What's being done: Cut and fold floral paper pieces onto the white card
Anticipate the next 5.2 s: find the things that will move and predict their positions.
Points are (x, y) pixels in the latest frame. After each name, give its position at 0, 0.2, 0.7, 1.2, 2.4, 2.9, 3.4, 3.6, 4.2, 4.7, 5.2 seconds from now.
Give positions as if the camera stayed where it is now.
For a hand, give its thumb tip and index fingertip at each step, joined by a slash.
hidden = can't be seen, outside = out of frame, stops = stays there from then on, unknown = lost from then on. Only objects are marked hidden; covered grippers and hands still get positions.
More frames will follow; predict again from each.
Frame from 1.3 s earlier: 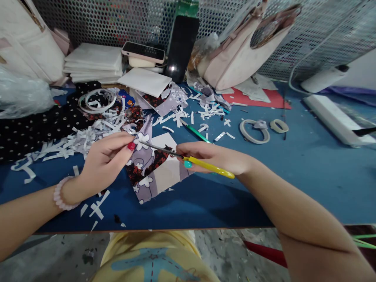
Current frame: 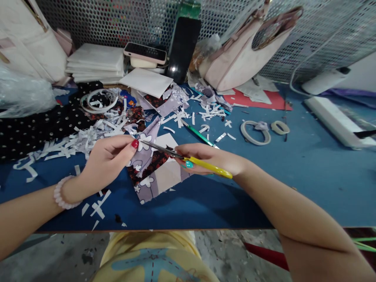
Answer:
scissors with red and yellow handles: (186, 158) (183, 156) (189, 132) (194, 133) stops
purple floral piece: (145, 146) (143, 146) (140, 144) (156, 159) (166, 175) (167, 171) (169, 179) (171, 180) (172, 187) (170, 181) (172, 192)
left hand: (135, 145)/(125, 162) (133, 143)/(122, 160) (133, 143)/(131, 155) (151, 166)/(149, 169) (154, 186)/(132, 190) (163, 186)/(147, 194) (160, 180)/(137, 193) (160, 184)/(132, 194) (165, 204)/(135, 209) (167, 202)/(143, 212) (170, 215)/(137, 211)
right hand: (179, 169)/(180, 166) (183, 166)/(183, 165) (179, 138)/(188, 136) (165, 164)/(155, 150) (172, 182)/(179, 176) (159, 187)/(158, 179) (165, 190)/(154, 189) (170, 193)/(161, 196) (182, 213)/(180, 208) (164, 213)/(165, 201) (171, 225)/(176, 217)

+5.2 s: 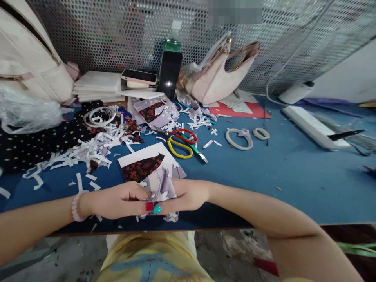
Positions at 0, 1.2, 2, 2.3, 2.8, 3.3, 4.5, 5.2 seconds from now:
purple floral piece: (160, 190) (167, 180) (168, 184) (167, 183) (164, 179) (163, 190) (156, 173) (184, 170)
left hand: (157, 208)/(131, 209) (150, 188)/(141, 195) (150, 194)/(143, 202) (150, 194)/(143, 201) (143, 186)/(138, 195) (134, 197)/(127, 208) (149, 187)/(143, 190) (137, 174)/(123, 184)
right hand: (156, 214)/(165, 213) (155, 191)/(158, 198) (158, 193)/(160, 204) (157, 192)/(158, 204) (151, 188)/(156, 195) (163, 207)/(172, 210) (147, 189)/(165, 189) (183, 179)/(194, 186)

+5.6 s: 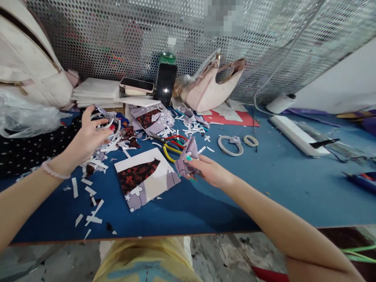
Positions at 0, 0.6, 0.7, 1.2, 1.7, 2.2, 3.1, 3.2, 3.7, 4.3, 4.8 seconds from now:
purple floral piece: (187, 159) (148, 163) (148, 163) (142, 165) (145, 164) stops
left hand: (114, 124)/(98, 108) (140, 172)/(131, 182) (140, 171)/(130, 181) (135, 161)/(120, 171) (118, 134)/(120, 135) (130, 157)/(124, 167) (133, 163)/(135, 163) (132, 163)/(134, 161) (132, 164)/(135, 158) (132, 164)/(133, 162) (132, 164)/(133, 162)
right hand: (183, 158)/(183, 169) (140, 174)/(151, 188) (141, 172)/(154, 189) (140, 174)/(154, 190) (136, 171)/(156, 185) (137, 171)/(155, 184) (137, 171)/(155, 185) (137, 170)/(156, 185) (137, 172)/(155, 185) (139, 170)/(154, 179) (138, 170)/(153, 179)

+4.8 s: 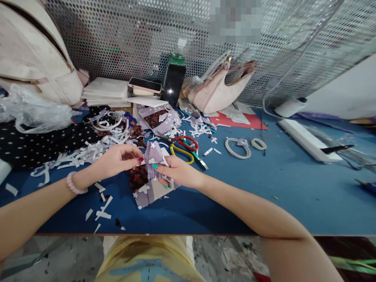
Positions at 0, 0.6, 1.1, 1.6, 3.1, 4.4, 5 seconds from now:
purple floral piece: (154, 161) (158, 154) (151, 172) (152, 170) (139, 159) stops
left hand: (142, 162)/(141, 160) (130, 137)/(126, 141) (145, 155)/(144, 158) (123, 135)/(123, 123) (140, 150)/(140, 152) (140, 151)/(144, 148) (139, 151)/(142, 146)
right hand: (149, 167)/(162, 177) (154, 157)/(165, 170) (146, 175)/(162, 186) (148, 173)/(161, 187) (180, 216)/(161, 205) (164, 189)/(161, 191) (169, 189)/(167, 194)

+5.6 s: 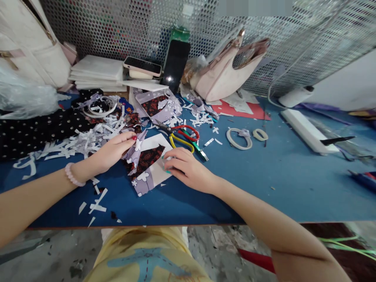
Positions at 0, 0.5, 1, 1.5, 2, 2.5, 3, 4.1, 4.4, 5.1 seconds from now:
purple floral piece: (136, 150) (136, 149) (156, 162) (157, 182) (169, 184) (164, 180) (162, 179) (164, 186) (166, 177) (164, 184)
left hand: (137, 141)/(138, 139) (136, 141)/(137, 136) (149, 160)/(149, 165) (152, 169)/(151, 169) (161, 182)/(162, 169) (150, 173)/(149, 168) (151, 170)/(150, 168) (152, 177)/(161, 169) (154, 186)/(171, 177) (152, 173)/(153, 174)
right hand: (169, 167)/(166, 171) (173, 162)/(171, 168) (175, 163)/(167, 144) (168, 183)/(163, 176) (171, 174)/(179, 177) (168, 165)/(175, 170) (167, 165)/(175, 167) (171, 180)/(167, 182) (175, 163)/(174, 163) (161, 174)/(157, 165)

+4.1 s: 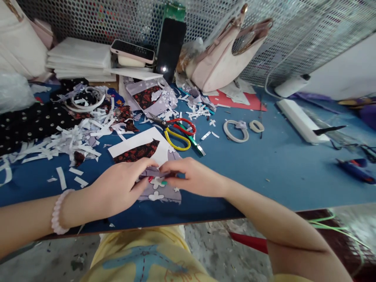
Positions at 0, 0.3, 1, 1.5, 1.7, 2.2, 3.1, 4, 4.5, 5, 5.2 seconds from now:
purple floral piece: (159, 186) (161, 176) (159, 184) (161, 172) (160, 172) (162, 173) (164, 175) (163, 177) (160, 178) (157, 173) (157, 171)
left hand: (145, 178)/(155, 168) (147, 187)/(166, 176) (145, 173)/(146, 174) (148, 177)/(157, 172) (147, 178)/(157, 172) (149, 185)/(157, 174) (153, 176)/(154, 179) (149, 194)/(153, 190) (145, 180)/(149, 184) (144, 170)/(155, 163) (144, 175)/(157, 164)
right hand: (166, 179)/(162, 181) (170, 161)/(168, 161) (155, 174)/(150, 164) (163, 164)/(171, 165) (168, 172)/(168, 164) (170, 169)/(171, 164) (168, 168)/(171, 169) (174, 169)/(177, 171) (165, 187)/(170, 184) (162, 187)/(165, 192) (167, 184)/(169, 192)

